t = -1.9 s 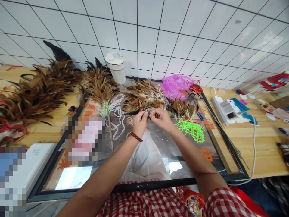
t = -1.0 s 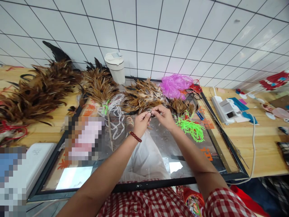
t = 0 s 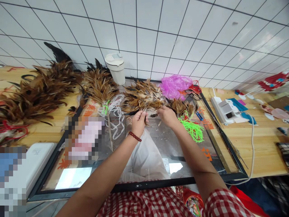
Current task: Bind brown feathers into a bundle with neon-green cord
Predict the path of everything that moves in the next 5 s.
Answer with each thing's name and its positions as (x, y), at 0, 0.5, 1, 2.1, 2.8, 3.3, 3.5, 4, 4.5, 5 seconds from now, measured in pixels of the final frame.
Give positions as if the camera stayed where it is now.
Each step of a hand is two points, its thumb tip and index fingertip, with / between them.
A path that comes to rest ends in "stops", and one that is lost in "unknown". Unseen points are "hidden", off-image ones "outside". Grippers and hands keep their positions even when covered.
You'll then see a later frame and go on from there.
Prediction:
left hand: (146, 111)/(147, 115) (145, 111)/(146, 114) (145, 111)/(147, 115) (147, 112)/(149, 116) (151, 114)/(151, 119) (154, 115)/(153, 120) (155, 116)/(153, 121) (154, 115)/(154, 119) (148, 111)/(149, 116) (148, 111)/(149, 116)
right hand: (159, 114)/(157, 114) (165, 110)/(160, 110) (162, 113)/(160, 115) (159, 116)/(157, 117) (155, 115)/(153, 115) (154, 115)/(151, 109) (154, 117)/(149, 114) (156, 110)/(153, 111) (162, 111)/(158, 110) (159, 111)/(156, 107)

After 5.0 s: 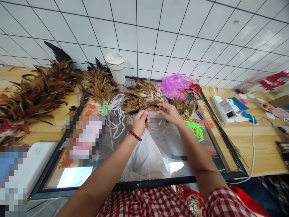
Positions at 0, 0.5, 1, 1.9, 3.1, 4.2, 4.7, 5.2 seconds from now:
right hand: (159, 110)/(156, 107) (159, 114)/(157, 115) (160, 115)/(157, 115) (160, 119)/(158, 121) (146, 119)/(149, 121) (151, 112)/(149, 112) (153, 112)/(153, 115) (184, 120)/(178, 119)

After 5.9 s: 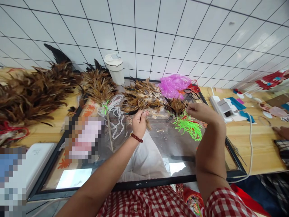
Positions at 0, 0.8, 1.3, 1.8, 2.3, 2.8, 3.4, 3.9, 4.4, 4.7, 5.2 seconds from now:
small bundle of brown feathers: (148, 123) (148, 126) (148, 126) (148, 127) (149, 126) (153, 125) (148, 123) (156, 123) (153, 122) (145, 115) (146, 116)
neon-green cord: (184, 113) (156, 114) (155, 115) (153, 116) (153, 115) (156, 118) (152, 114) (159, 118) (150, 113) (144, 110) (145, 111)
left hand: (145, 112)/(148, 115) (154, 116)/(152, 120) (154, 117)/(154, 121) (153, 115)/(153, 120) (153, 115)/(153, 121) (157, 120)/(156, 125) (153, 116)/(153, 120) (158, 120)/(159, 125) (155, 121)/(156, 122) (146, 111)/(148, 117) (149, 113)/(149, 113)
right hand: (189, 112)/(190, 116) (158, 107)/(158, 108) (151, 116)/(152, 117) (150, 113)/(151, 114) (158, 118)/(158, 119) (157, 117)/(154, 119) (157, 118)/(156, 120) (160, 116)/(158, 118) (154, 117)/(154, 119) (146, 120)/(143, 107) (151, 117)/(152, 118)

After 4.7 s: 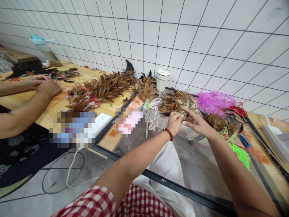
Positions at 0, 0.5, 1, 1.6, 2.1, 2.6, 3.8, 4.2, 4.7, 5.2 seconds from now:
small bundle of brown feathers: (182, 117) (182, 119) (186, 126) (188, 127) (184, 126) (185, 125) (189, 119) (191, 117) (194, 112) (196, 110)
neon-green cord: (182, 112) (181, 113) (190, 119) (191, 122) (188, 118) (190, 119) (190, 121) (190, 118) (190, 116) (191, 119)
left hand: (183, 114)/(184, 120) (186, 115)/(185, 117) (197, 124)/(191, 125) (197, 125)/(192, 130) (194, 121)/(189, 124) (192, 120)/(188, 122) (190, 117)/(186, 116) (190, 117)/(187, 118) stops
right hand: (183, 121)/(181, 109) (187, 120)/(186, 122) (193, 118)/(195, 120) (194, 124)/(189, 124) (197, 121)/(193, 123) (192, 122)/(192, 121) (188, 120)/(188, 120) (192, 117)/(191, 118) (196, 113)/(195, 112) (197, 113)/(193, 111)

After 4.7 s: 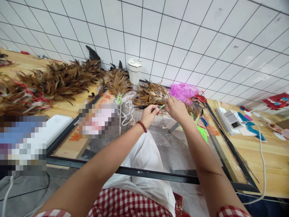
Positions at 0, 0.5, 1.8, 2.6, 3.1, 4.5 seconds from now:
small bundle of brown feathers: (165, 104) (166, 101) (162, 111) (201, 101) (201, 113) hidden
neon-green cord: (162, 107) (162, 110) (160, 112) (200, 111) hidden hidden
left hand: (161, 108)/(158, 110) (161, 110)/(159, 109) (158, 112)/(159, 111) (155, 109)/(155, 106) (155, 109)/(155, 106) (164, 113)/(163, 114)
right hand: (167, 104)/(166, 103) (167, 104)/(164, 102) (162, 115)/(160, 112) (201, 107)/(203, 112) (203, 107)/(204, 106) (166, 111)/(167, 116)

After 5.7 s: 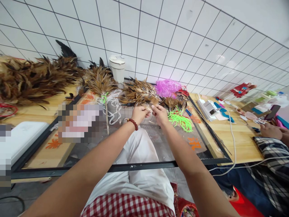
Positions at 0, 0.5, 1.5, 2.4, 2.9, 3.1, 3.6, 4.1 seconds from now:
left hand: (151, 110)/(150, 112) (152, 110)/(150, 115) (150, 105)/(147, 107) (150, 105)/(147, 108) (148, 104)/(145, 109) (149, 105)/(146, 109) (147, 103)/(145, 106) (151, 107)/(148, 110)
right hand: (152, 106)/(153, 109) (151, 107)/(151, 110) (149, 108)/(149, 110) (145, 111)/(147, 113) (146, 110)/(147, 112) (146, 109)/(147, 112) (147, 123)/(146, 121) (152, 111)/(150, 112)

